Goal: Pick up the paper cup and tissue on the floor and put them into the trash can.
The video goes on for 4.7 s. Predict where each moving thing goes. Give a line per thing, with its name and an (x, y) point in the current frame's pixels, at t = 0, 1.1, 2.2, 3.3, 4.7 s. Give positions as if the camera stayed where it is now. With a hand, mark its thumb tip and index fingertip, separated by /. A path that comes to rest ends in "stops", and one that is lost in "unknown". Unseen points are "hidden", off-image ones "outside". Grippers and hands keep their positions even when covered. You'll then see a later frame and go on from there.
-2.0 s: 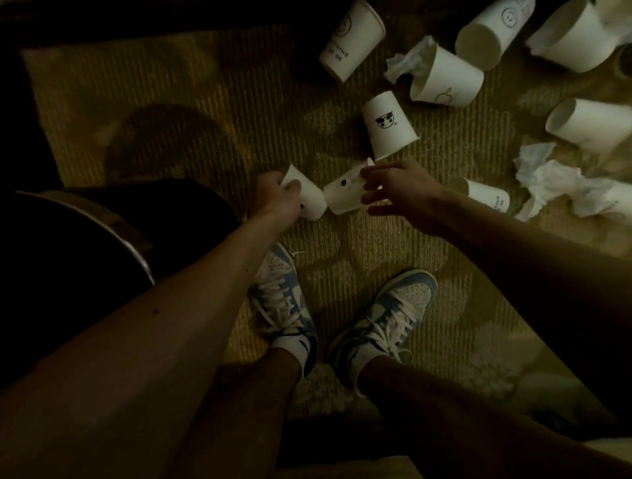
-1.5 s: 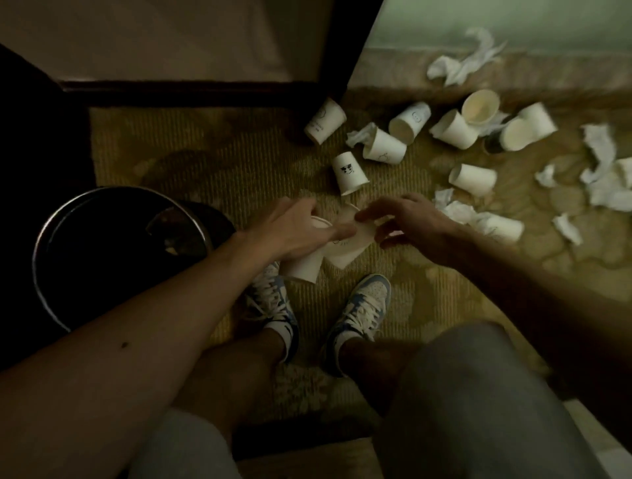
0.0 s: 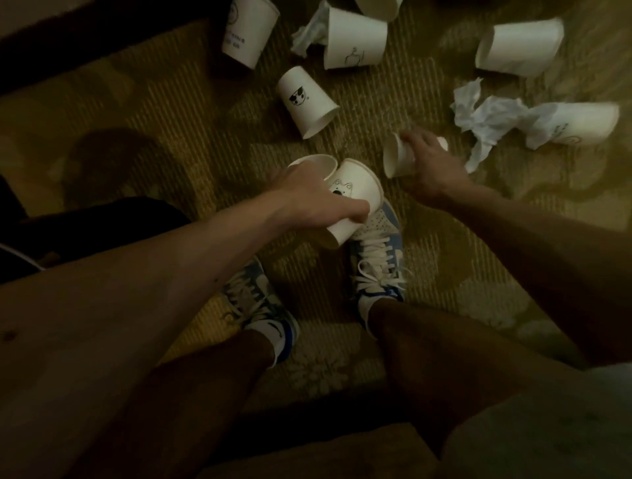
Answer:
white paper cup with small dark print: (312, 168) outside (27, 334) hidden hidden
paper cup with bear drawing: (349, 198) outside hidden (29, 326) hidden
paper cup with smiley face and text: (413, 155) outside outside hidden hidden
paper cup with cow face: (307, 102) (307, 102) (307, 102) (307, 102) (302, 113)
left hand: (367, 211)/(316, 180) outside (29, 359)/outside (27, 336)/(41, 326) (302, 90)/(276, 56)

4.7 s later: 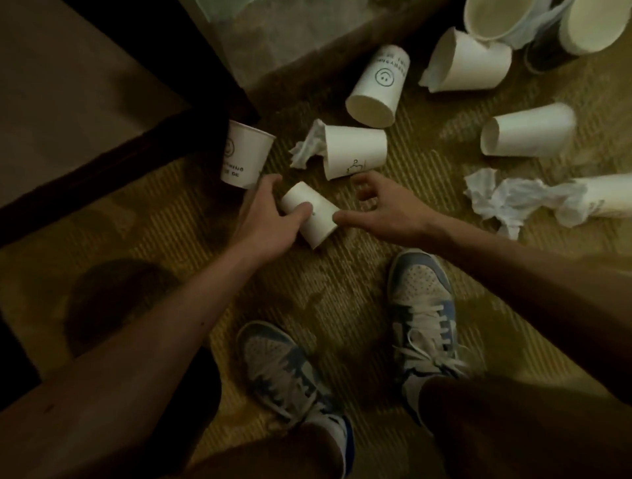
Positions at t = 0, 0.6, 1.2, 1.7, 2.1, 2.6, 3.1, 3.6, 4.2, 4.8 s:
paper cup with cow face: (310, 213) (300, 216) (289, 248) (292, 259) (289, 267) (225, 278) (177, 309) hidden outside hidden
paper cup with cat outline: (354, 151) (354, 151) (339, 147) (359, 166) (334, 187) (237, 211) (188, 206) hidden hidden hidden
paper cup with smiley face and text: (246, 154) (246, 154) (246, 154) (246, 154) (246, 154) (244, 148) (231, 193) hidden outside outside
left hand: (309, 202)/(279, 171) (302, 184)/(278, 179) (308, 210)/(287, 192) (318, 206)/(299, 186) (312, 216)/(311, 204) (235, 213)/(235, 213) (213, 213)/(208, 207) unknown
right hand: (333, 215)/(349, 177) (303, 223)/(310, 210) (333, 177)/(327, 124) (342, 178)/(351, 148) (308, 180)/(317, 187) (246, 160)/(247, 114) (212, 205)/(198, 173) unknown

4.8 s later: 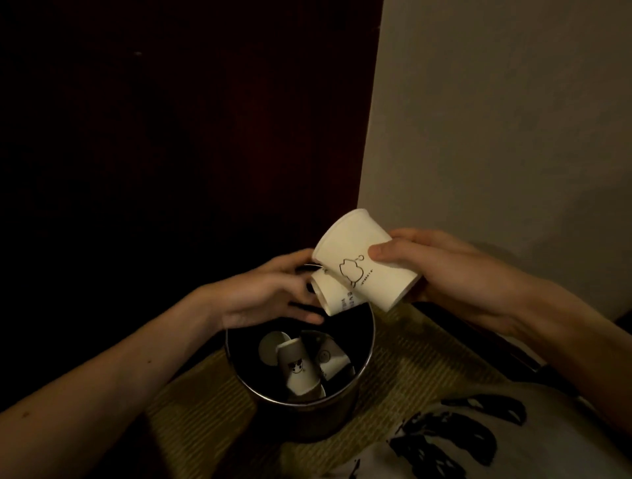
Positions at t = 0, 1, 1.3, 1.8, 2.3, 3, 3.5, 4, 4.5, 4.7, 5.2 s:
paper cup with cat outline: (365, 260) (368, 293) (326, 283) (297, 344) (307, 337) stops
paper cup with smiley face and text: (336, 291) (297, 375) stops
small crumpled tissue: (583, 471) (583, 471) (583, 471) (583, 471) (583, 471) (583, 471) (583, 471) outside outside outside outside
left hand: (316, 300)/(340, 265) (314, 272)/(319, 285) (313, 273)/(318, 272) (300, 327)/(294, 319) (322, 274)/(304, 280) (608, 446)/(602, 436) outside outside outside outside outside
right hand: (371, 260)/(357, 252) (365, 287)/(370, 269) (334, 284)/(338, 270) (314, 326)/(294, 314) (335, 318)/(344, 319) outside outside outside outside outside outside

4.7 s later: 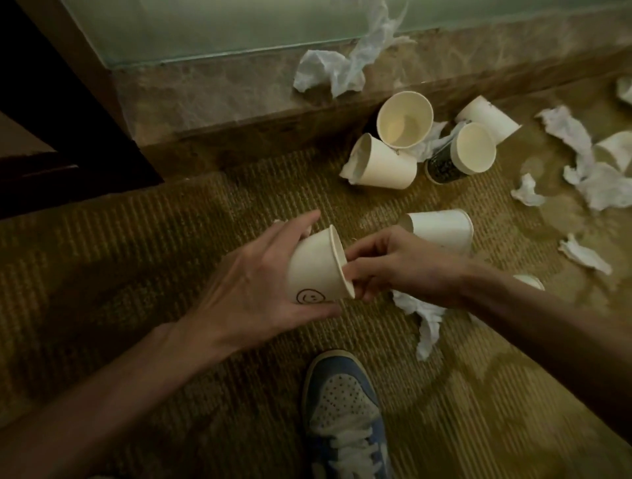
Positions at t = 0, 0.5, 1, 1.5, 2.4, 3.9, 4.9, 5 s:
paper cup with smiley face and text: (316, 268) (319, 254) (314, 233) (329, 220) (324, 202) hidden hidden hidden
mostly plain white paper cup: (437, 231) (433, 235) (406, 221) (365, 251) (363, 219) hidden hidden hidden
small crumpled tissue: (281, 223) (309, 304) (344, 256) (341, 253) (334, 249) hidden hidden hidden
left hand: (343, 315)/(318, 214) (364, 279)/(330, 245) (347, 236)/(332, 225) (351, 230)/(360, 211) (336, 192)/(349, 209) unknown
right hand: (344, 273)/(332, 279) (428, 268)/(432, 217) (423, 204)/(402, 225) (359, 211)/(342, 233) (401, 161)/(401, 128) unknown

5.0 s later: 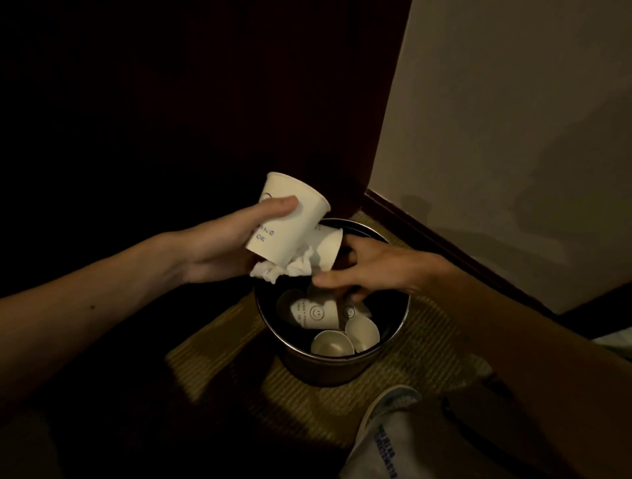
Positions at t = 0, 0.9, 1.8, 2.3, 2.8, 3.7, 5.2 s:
paper cup with smiley face and text: (286, 217) (290, 218) (334, 275) (338, 278) (338, 278) hidden hidden
mostly plain white paper cup: (323, 249) (331, 329) (331, 329) (331, 329) hidden hidden hidden
small crumpled tissue: (281, 268) (257, 260) (312, 294) (312, 294) (312, 294) hidden hidden
left hand: (303, 212)/(319, 233) (295, 198)/(301, 246) (331, 272)/(325, 270) (334, 239)/(326, 246) (625, 273)/(575, 275) outside outside
right hand: (312, 285)/(315, 258) (310, 279)/(320, 238) (326, 270)/(343, 265) (354, 244)/(358, 236) outside outside outside

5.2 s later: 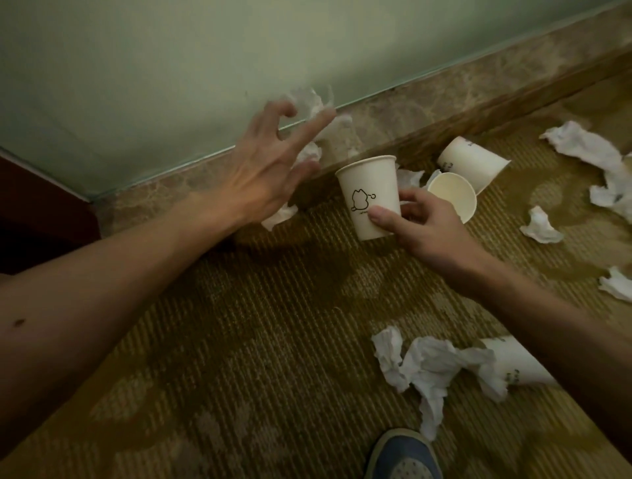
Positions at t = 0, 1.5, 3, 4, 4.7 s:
paper cup with cat outline: (370, 197) (318, 334) (356, 386) hidden hidden
long twisted white tissue: (314, 128) (275, 385) (310, 417) hidden hidden
large crumpled white tissue: (433, 367) (433, 367) (402, 370) hidden hidden
left hand: (315, 163)/(325, 111) (312, 287)/(312, 315) (378, 341)/(374, 312) unknown
right hand: (374, 207)/(381, 191) (345, 330)/(337, 339) (389, 346)/(376, 340) unknown

